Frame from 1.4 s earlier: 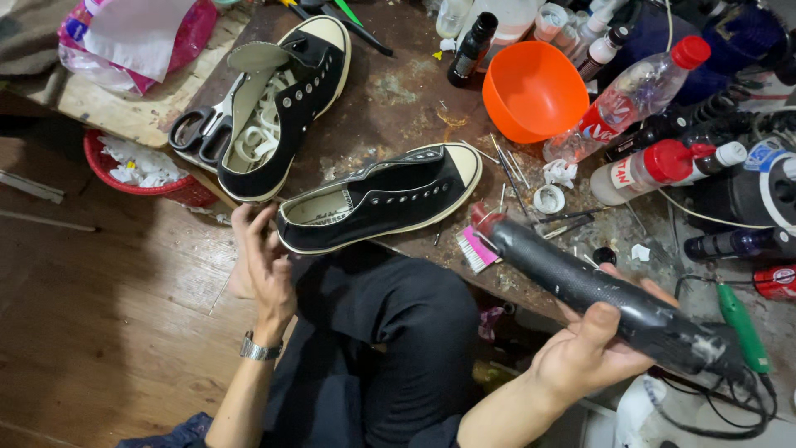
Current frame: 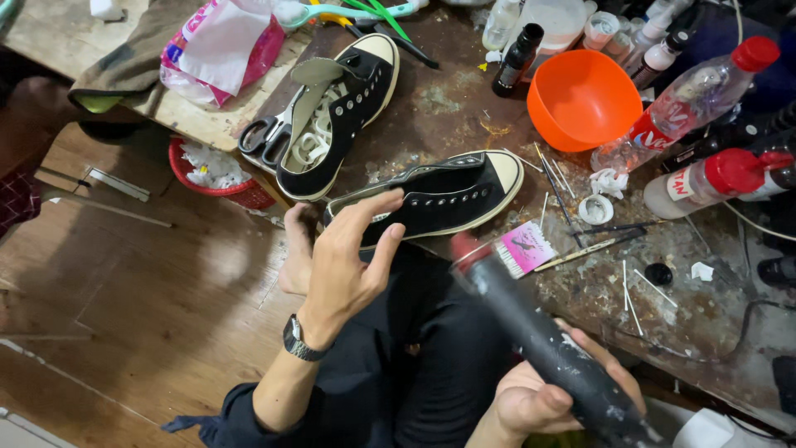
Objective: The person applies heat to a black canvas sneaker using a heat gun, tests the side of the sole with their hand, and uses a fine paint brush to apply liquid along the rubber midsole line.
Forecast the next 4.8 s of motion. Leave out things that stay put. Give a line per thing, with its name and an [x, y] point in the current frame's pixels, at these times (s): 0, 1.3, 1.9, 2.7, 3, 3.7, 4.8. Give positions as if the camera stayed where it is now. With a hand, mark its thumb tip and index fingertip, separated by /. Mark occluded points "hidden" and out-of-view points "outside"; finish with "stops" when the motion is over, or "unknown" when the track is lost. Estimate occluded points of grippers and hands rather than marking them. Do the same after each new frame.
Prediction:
black heat gun with red nozzle: [553, 348] [537, 363] [521, 363] [452, 362] [449, 366] [458, 351] [605, 342]
black canvas sneaker without laces: [429, 199] [429, 199] [429, 199] [429, 199] [429, 199] [429, 199] [450, 203]
left hand: [398, 225]/[400, 195] [379, 219]/[407, 190] [300, 246]/[376, 209] [280, 261]/[325, 202] [283, 258]/[328, 201] [280, 257]/[305, 209] [420, 284]/[362, 240]
right hand: [564, 392]/[598, 363] [559, 401]/[587, 357] [553, 414]/[559, 357] [464, 398]/[509, 376] [459, 400]/[508, 370] [454, 395]/[509, 369] [624, 367]/[668, 331]

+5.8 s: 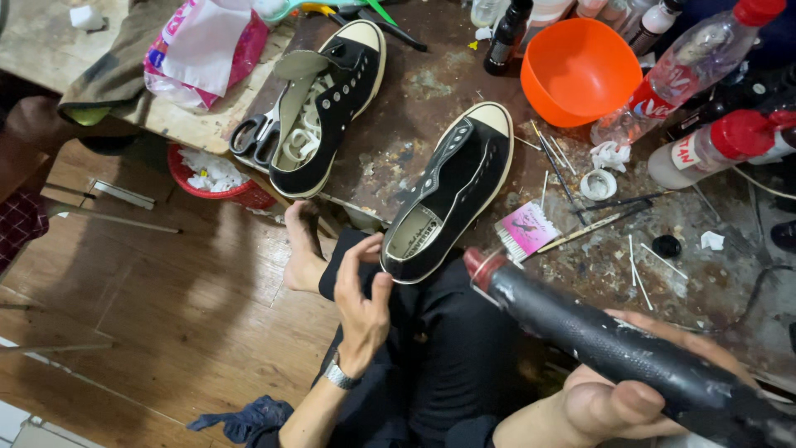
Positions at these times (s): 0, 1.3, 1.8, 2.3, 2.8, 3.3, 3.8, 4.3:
black heat gun with red nozzle: [622, 348] [579, 219] [572, 238] [597, 214] [624, 195] [656, 190] [657, 187] [651, 183]
black canvas sneaker without laces: [450, 193] [420, 174] [417, 176] [416, 177] [415, 180] [402, 198] stops
left hand: [386, 272]/[377, 236] [382, 248]/[377, 224] [382, 247]/[378, 224] [379, 250]/[376, 227] [370, 254]/[369, 225] [335, 261]/[326, 223] [327, 258]/[316, 209] [335, 249]/[296, 201]
right hand: [656, 391]/[689, 343] [581, 246]/[613, 163] [556, 267]/[604, 180] [579, 221]/[651, 166] [625, 193]/[713, 166] [669, 189]/[748, 158] [673, 183]/[766, 163] [655, 183]/[733, 166]

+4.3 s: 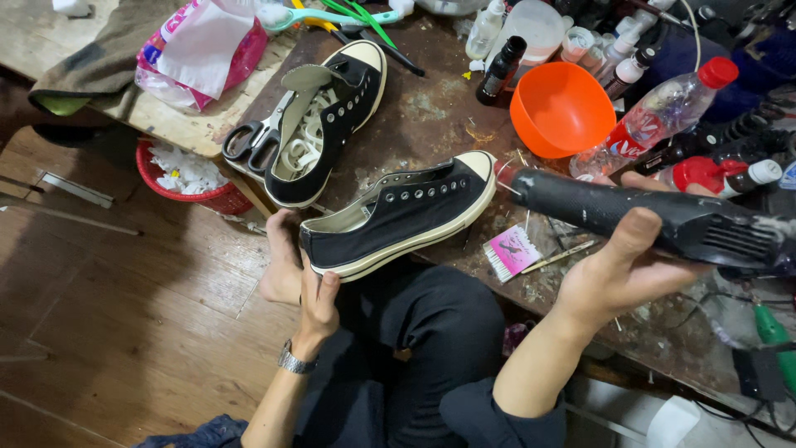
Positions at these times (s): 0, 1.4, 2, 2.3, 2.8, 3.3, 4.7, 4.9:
black heat gun with red nozzle: [644, 217] [617, 221] [603, 230] [601, 241] [604, 253] [598, 276] [572, 295] [590, 283]
left hand: [332, 261]/[293, 211] [334, 278]/[335, 240] [340, 280]/[344, 248] [341, 279]/[340, 237] [337, 277]/[336, 237] [337, 271]/[336, 237] [333, 272]/[342, 238] [330, 270]/[338, 232]
right hand: [650, 217]/[713, 207] [632, 223]/[679, 202] [623, 229]/[650, 195] [625, 242]/[651, 202] [620, 263]/[650, 219] [625, 290]/[660, 238] [595, 335]/[627, 247] [614, 299]/[652, 243]

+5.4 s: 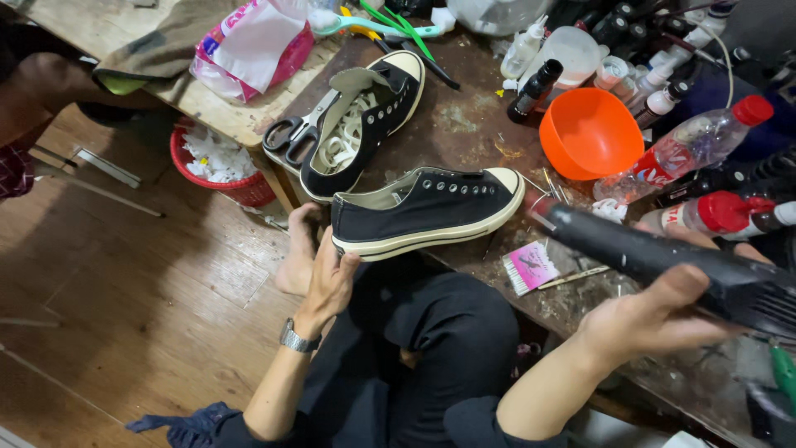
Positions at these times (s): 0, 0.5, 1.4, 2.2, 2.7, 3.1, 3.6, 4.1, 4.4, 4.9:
black heat gun with red nozzle: [665, 261] [666, 253] [690, 281] [713, 302] [762, 327] [759, 323] [732, 320] [696, 342] [683, 359] [637, 377]
black canvas sneaker without laces: [427, 212] [428, 217] [456, 249] [493, 249] [491, 254] [485, 254] [481, 252] stops
left hand: [351, 250]/[357, 217] [356, 252]/[358, 220] [424, 335]/[391, 292] [410, 260]/[426, 244] [535, 208]/[520, 204] [555, 190]/[525, 191] [529, 164]/[509, 174] stops
right hand: [702, 269]/[742, 256] [684, 248]/[742, 251] [737, 290]/[762, 268] [766, 317]/[774, 286] outside outside [781, 338]/[762, 293] [721, 379]/[689, 309] [704, 399]/[706, 326] [661, 422]/[591, 337]

